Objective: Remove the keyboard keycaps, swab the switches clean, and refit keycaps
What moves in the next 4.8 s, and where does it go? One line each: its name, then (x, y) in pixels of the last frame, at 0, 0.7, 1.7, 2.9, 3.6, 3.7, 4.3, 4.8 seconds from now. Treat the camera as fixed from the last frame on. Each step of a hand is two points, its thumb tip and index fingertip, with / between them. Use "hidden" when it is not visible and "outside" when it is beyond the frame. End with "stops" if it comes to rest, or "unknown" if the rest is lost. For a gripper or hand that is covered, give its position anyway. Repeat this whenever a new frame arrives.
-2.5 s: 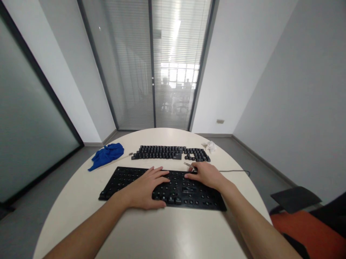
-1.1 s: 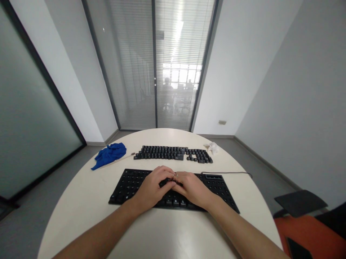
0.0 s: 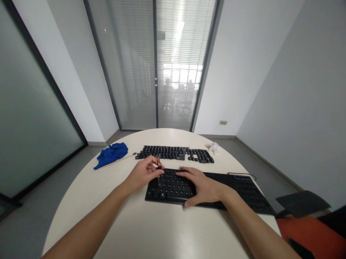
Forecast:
black keyboard base: (204, 190) (209, 187) (212, 186) (215, 186) stops
wire keycap puller: (159, 170) (159, 174) (154, 180) (154, 177) (158, 169) (160, 168) (160, 168) (163, 172)
black keycap: (149, 194) (149, 194) (149, 194) (160, 190) (170, 170) (170, 169) (172, 170) (175, 168)
left hand: (164, 171)/(159, 167) (166, 178)/(157, 171) (159, 189)/(156, 185) (163, 177)/(160, 181) (168, 171)/(166, 168) (169, 171)/(167, 168) (170, 170)/(166, 170) (173, 172)/(172, 171)
right hand: (188, 207)/(177, 175) (168, 197)/(165, 182) (161, 205)/(160, 189) (162, 200)/(159, 187) (170, 174)/(168, 172) (172, 173)/(169, 169) (171, 175)/(170, 171) (172, 171)/(175, 171)

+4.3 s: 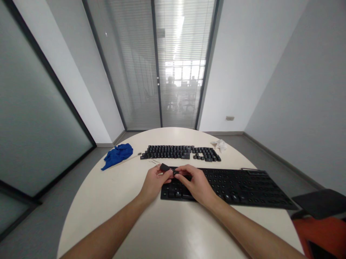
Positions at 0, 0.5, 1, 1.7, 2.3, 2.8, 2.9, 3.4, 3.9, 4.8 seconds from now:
wire keycap puller: (165, 168) (168, 173) (165, 173) (165, 172) (168, 174) (168, 173) (169, 173) (180, 174) (184, 170) (184, 171)
black keycap: (175, 173) (178, 170) (179, 170) (179, 172) (180, 175) (178, 177) (178, 178) (178, 181) (176, 180) (174, 179)
left hand: (175, 170)/(170, 171) (178, 172)/(177, 172) (178, 171)/(172, 175) (175, 172)/(172, 175) (176, 175)/(177, 175) (176, 178)/(179, 176) (176, 178)/(179, 176) (178, 183)/(180, 183) (178, 183)/(182, 177) (179, 181)/(183, 175)
right hand: (176, 175)/(175, 171) (177, 171)/(180, 171) (178, 171)/(181, 170) (179, 175)/(179, 171) (177, 180)/(180, 175) (175, 182)/(178, 177) (175, 183)/(178, 178) (181, 174)/(179, 175) (186, 167)/(187, 171) (187, 170)/(186, 169)

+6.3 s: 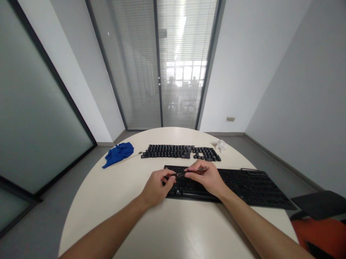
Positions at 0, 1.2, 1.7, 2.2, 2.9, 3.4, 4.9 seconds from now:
wire keycap puller: (191, 172) (187, 175) (186, 175) (186, 174) (183, 171) (180, 171) (176, 175)
black keycap: (174, 176) (152, 163) (150, 166) (150, 166) (140, 162) (140, 159) (142, 158)
left hand: (174, 176)/(178, 176) (153, 166)/(155, 160) (153, 167)/(151, 165) (151, 168)/(152, 165) (140, 163)/(142, 160) (139, 161)/(141, 157) (170, 201)/(176, 179)
right hand: (185, 175)/(191, 173) (182, 179)/(181, 178) (181, 178)/(181, 176) (181, 177)/(181, 177) (183, 172)/(180, 172) (181, 172)/(177, 171) (173, 179)/(172, 180)

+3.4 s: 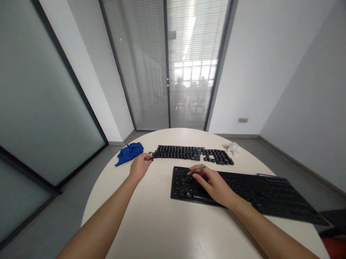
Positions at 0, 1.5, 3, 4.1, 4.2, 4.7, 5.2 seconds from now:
wire keycap puller: (193, 173) (189, 177) (194, 176) (198, 182) (199, 182) (196, 174) (196, 175)
black keycap: (182, 194) (182, 194) (182, 182) (184, 182) (184, 182) (184, 181) (184, 178)
left hand: (150, 161)/(152, 157) (183, 203)/(188, 181) (183, 185)/(188, 182) (184, 181)/(184, 180) (184, 182)/(185, 180) (185, 182)/(187, 178) (185, 176)/(190, 177)
right hand: (194, 174)/(190, 173) (186, 181)/(185, 182) (187, 179)/(187, 178) (191, 186)/(189, 185) (191, 185)/(188, 185) (190, 178)/(190, 176) (190, 179)/(191, 179)

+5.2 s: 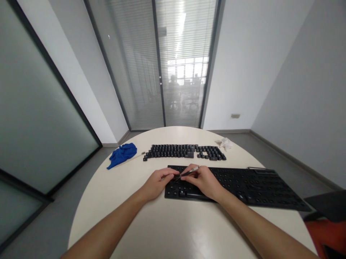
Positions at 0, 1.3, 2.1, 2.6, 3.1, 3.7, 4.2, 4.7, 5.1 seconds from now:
wire keycap puller: (186, 173) (187, 175) (188, 174) (189, 173) (189, 174) (183, 179) (186, 180) stops
black keycap: (175, 177) (158, 167) (154, 161) (150, 159) stops
left hand: (175, 175)/(181, 175) (158, 170)/(157, 165) (154, 162)/(157, 160) (149, 160)/(152, 157) (149, 161)/(150, 158) (158, 164)/(161, 159) (177, 199)/(184, 179) (181, 204)/(185, 185) (181, 204)/(184, 186)
right hand: (180, 178)/(181, 177) (180, 179)/(181, 179) (182, 179)/(182, 179) (184, 179)/(182, 174) (185, 176)/(183, 177) (180, 184)/(181, 185) (183, 188)/(182, 189) (183, 185)/(182, 186) (181, 188)/(181, 188)

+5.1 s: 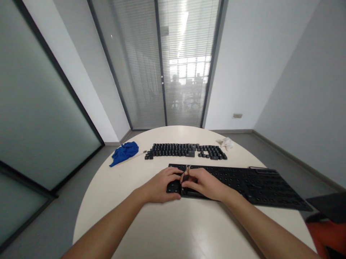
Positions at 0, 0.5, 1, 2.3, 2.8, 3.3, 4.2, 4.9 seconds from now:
wire keycap puller: (186, 178) (187, 172) (188, 171) (192, 167) (193, 166) (193, 167) (194, 165) (196, 162)
black keycap: (184, 191) (183, 187) (180, 181) (178, 174) (177, 173) (178, 174) (178, 175) (163, 158)
left hand: (181, 201)/(184, 184) (181, 196)/(186, 182) (180, 185)/(184, 182) (178, 178)/(179, 170) (176, 174)/(179, 170) (177, 175)/(178, 172) (178, 176)/(180, 171) (164, 160)/(165, 156)
right hand: (181, 185)/(182, 185) (183, 179)/(182, 177) (182, 178)/(182, 178) (186, 170)/(185, 168) (187, 168)/(187, 167) (187, 169)/(187, 168) (188, 166)/(188, 167) (190, 161)/(191, 163)

